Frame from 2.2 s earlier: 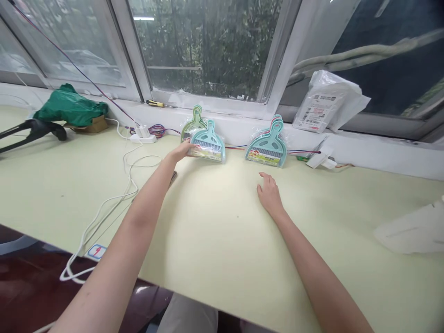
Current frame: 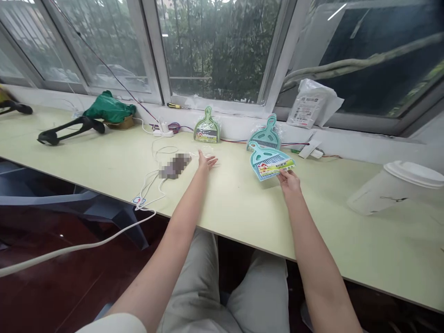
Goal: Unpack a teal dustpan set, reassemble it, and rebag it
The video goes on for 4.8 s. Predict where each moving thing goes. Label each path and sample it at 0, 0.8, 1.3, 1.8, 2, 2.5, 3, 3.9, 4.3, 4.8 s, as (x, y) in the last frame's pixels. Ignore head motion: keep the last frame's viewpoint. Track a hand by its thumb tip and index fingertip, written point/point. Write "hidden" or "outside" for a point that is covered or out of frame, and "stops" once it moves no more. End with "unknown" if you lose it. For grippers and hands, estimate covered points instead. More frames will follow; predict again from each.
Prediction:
teal dustpan: (269, 163) (251, 168) (253, 170) (246, 172) (240, 176) (240, 177) (266, 185) (265, 190) (265, 171) (242, 158)
teal hand brush: (267, 160) (249, 165) (252, 168) (283, 165) (275, 183) (278, 189) (263, 183) (264, 188) (265, 169) (240, 156)
colorful label card: (276, 167) (261, 171) (302, 180) (302, 180) (302, 180) (302, 180) (302, 180) (302, 180) (302, 180) (269, 176)
clear plastic bag: (203, 158) (196, 151) stops
left hand: (199, 151)/(203, 155) (242, 160)/(241, 161) (243, 158)/(246, 160) (236, 159)/(239, 164) (230, 164)/(230, 169) (232, 164)/(230, 166) (255, 178)/(249, 183) (252, 177)/(256, 178) (263, 173)/(262, 161) (236, 159)/(234, 156)
right hand: (279, 170)/(284, 166) (265, 172)/(265, 170) (279, 165)/(271, 169) (279, 157)/(274, 161) (282, 170)/(280, 173) (271, 182)/(278, 183) (259, 176)/(260, 175) (256, 180)/(257, 178) (274, 161)/(273, 161) (265, 174)/(266, 176)

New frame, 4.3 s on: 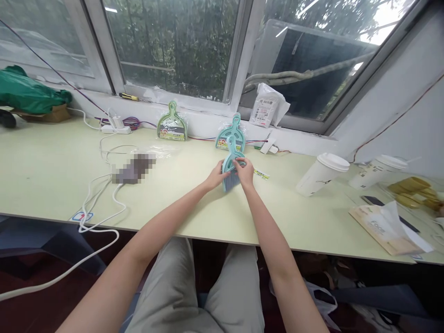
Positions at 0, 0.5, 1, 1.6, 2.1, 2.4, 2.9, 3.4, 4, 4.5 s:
teal dustpan: (232, 169) (210, 158) (203, 159) (216, 156) (221, 156) (224, 158) (225, 161) (227, 160) (232, 164) (231, 165)
teal hand brush: (232, 166) (209, 156) (202, 156) (214, 152) (219, 152) (222, 154) (223, 158) (224, 156) (230, 160) (229, 162)
colorful label card: (260, 174) (235, 174) (238, 169) (233, 157) (236, 159) (235, 159) (230, 167) (228, 167) (237, 168) (240, 169)
clear plastic bag: (160, 151) (160, 151) (160, 151) (160, 151) (160, 151) (160, 151) (160, 151) (160, 151) (160, 151) (201, 163)
left hand: (231, 171)/(229, 159) (205, 159)/(202, 156) (200, 159)/(197, 155) (212, 154)/(212, 152) (219, 161)/(215, 154) (222, 165)/(218, 156) (221, 171)/(218, 159) (221, 170)/(216, 158) (185, 159)/(183, 150) (201, 166)/(199, 165)
right hand: (240, 159)/(239, 159) (233, 172)/(234, 174) (237, 172)/(235, 165) (217, 168)/(217, 157) (231, 160)/(235, 156) (230, 163)/(234, 162) (229, 166)/(235, 163) (230, 167)/(235, 164) (236, 168)/(241, 165) (237, 169)/(241, 166)

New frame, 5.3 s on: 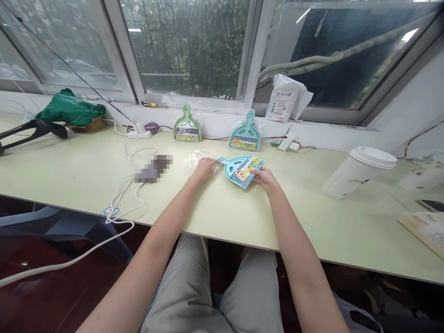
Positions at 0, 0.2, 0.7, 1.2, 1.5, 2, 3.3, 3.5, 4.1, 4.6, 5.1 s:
teal dustpan: (240, 171) (237, 172) (233, 169) (238, 159) (232, 162) (241, 153) (242, 149) (233, 156) (232, 158) (238, 154) (239, 152)
teal hand brush: (237, 168) (234, 170) (230, 167) (236, 155) (230, 157) (239, 148) (240, 145) (230, 150) (228, 151) (235, 150) (237, 148)
colorful label card: (248, 169) (246, 170) (240, 168) (243, 164) (237, 165) (244, 160) (249, 157) (238, 162) (239, 162) (248, 158) (250, 158)
clear plastic bag: (198, 160) (198, 159) (202, 150) (216, 144) (223, 140) (229, 137) (236, 141) (227, 144) (223, 150) (229, 151) (231, 148)
left hand: (212, 169)/(219, 162) (208, 167)/(209, 163) (206, 160)/(211, 159) (213, 154)/(217, 155) (218, 154)/(219, 152) (223, 152)/(227, 156) (220, 147)/(212, 141) (230, 154)/(225, 152) (228, 162)/(232, 160) (235, 165)/(239, 165) (235, 167)/(242, 163)
right hand: (249, 171)/(252, 168) (247, 172)/(249, 168) (240, 171)/(242, 168) (240, 165)/(245, 164) (236, 165)/(241, 164) (244, 161)/(248, 160) (245, 159)/(248, 158) (235, 163)/(239, 162) (235, 164)/(238, 163) (241, 162)/(244, 161) (243, 161)/(246, 159)

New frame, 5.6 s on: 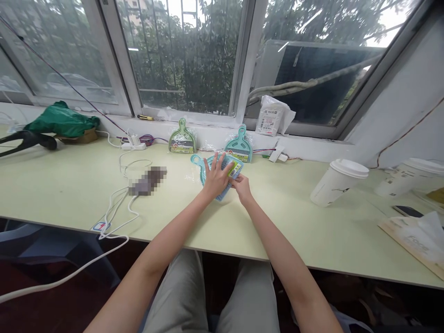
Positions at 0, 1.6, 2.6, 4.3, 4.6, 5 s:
teal dustpan: (221, 174) (237, 162) (236, 160) (232, 170) stops
teal hand brush: (216, 169) (235, 158) (235, 155) (231, 165) stops
clear plastic bag: (217, 170) (236, 160) (236, 159) (232, 170) stops
left hand: (228, 174)/(234, 164) (225, 165)/(233, 167) (230, 170)/(227, 164) (226, 180)/(224, 171) (224, 181)/(224, 175) (223, 185)/(223, 172)
right hand: (227, 177)/(229, 174) (241, 170)/(244, 168) (237, 172)/(243, 167) (246, 174)/(248, 174) stops

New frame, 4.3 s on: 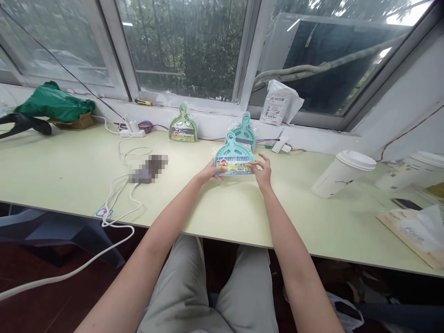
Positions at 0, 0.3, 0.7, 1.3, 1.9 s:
right hand: (248, 164)/(251, 163) (249, 162)/(247, 165) (247, 164)/(247, 164) (237, 167)/(236, 166) unknown

